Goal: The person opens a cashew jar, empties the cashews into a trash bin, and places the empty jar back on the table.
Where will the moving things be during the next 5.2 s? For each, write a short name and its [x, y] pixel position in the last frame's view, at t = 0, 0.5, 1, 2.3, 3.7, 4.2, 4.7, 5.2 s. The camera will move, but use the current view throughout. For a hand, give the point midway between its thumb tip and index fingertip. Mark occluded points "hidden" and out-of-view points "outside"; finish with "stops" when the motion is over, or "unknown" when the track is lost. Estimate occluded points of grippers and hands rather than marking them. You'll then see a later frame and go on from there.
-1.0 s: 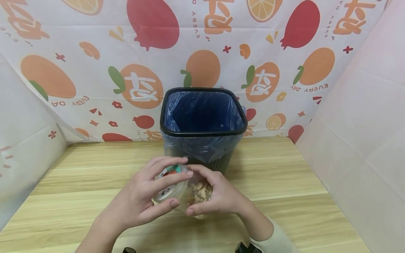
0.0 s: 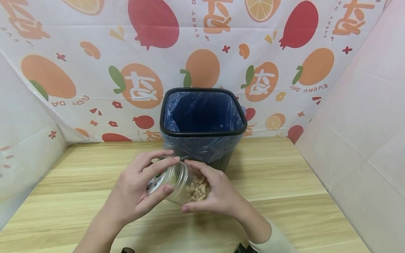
round jar lid with colorful label: [161, 180] [138, 168] [125, 157] [123, 163] [124, 175] [126, 178] [126, 180] [126, 182]
left hand: [165, 174] [144, 160] [130, 150] [125, 160] [126, 179] [127, 183] stops

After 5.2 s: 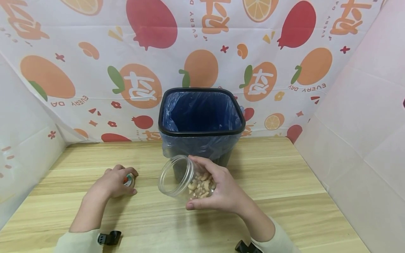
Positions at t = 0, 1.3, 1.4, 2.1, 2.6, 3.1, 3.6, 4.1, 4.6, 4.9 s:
clear plastic jar: [187, 181] [204, 167] [212, 163] [239, 133] [241, 116] [241, 104] [238, 100] [233, 97] [229, 98] [228, 99]
cashews: [201, 186] [217, 177] [224, 173] [250, 145] [253, 127] [254, 112] [252, 109] [247, 105] [241, 103] [239, 102]
left hand: [125, 186] [135, 156] [136, 151] [159, 131] [167, 135] stops
right hand: [177, 182] [194, 170] [201, 166] [228, 135] [230, 117] [229, 101] [225, 97] [220, 95] [214, 98] [212, 99]

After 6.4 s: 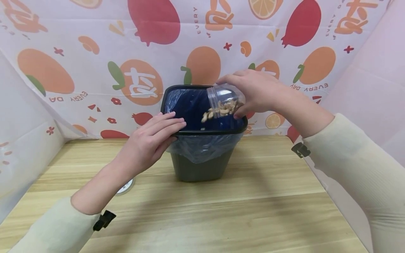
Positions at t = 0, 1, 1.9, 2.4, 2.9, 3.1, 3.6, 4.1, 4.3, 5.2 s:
clear plastic jar: [228, 99] [226, 99] [222, 99] [220, 97] [219, 96] [219, 95] [217, 93] [225, 97] [232, 95] [259, 99]
right hand: [215, 101] [214, 101] [210, 100] [208, 99] [209, 98] [209, 95] [205, 85] [214, 96] [220, 95] [245, 100]

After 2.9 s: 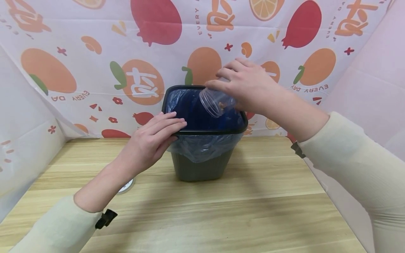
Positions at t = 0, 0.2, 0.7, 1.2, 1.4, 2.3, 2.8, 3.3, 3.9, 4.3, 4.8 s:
clear plastic jar: [220, 96] [220, 96] [218, 94] [226, 97] [234, 95] [260, 100] [272, 109] [277, 126] [270, 140] [264, 149] [259, 158]
right hand: [211, 98] [210, 95] [207, 86] [215, 96] [221, 96] [247, 101] [260, 110] [267, 124] [262, 138] [256, 145] [251, 153]

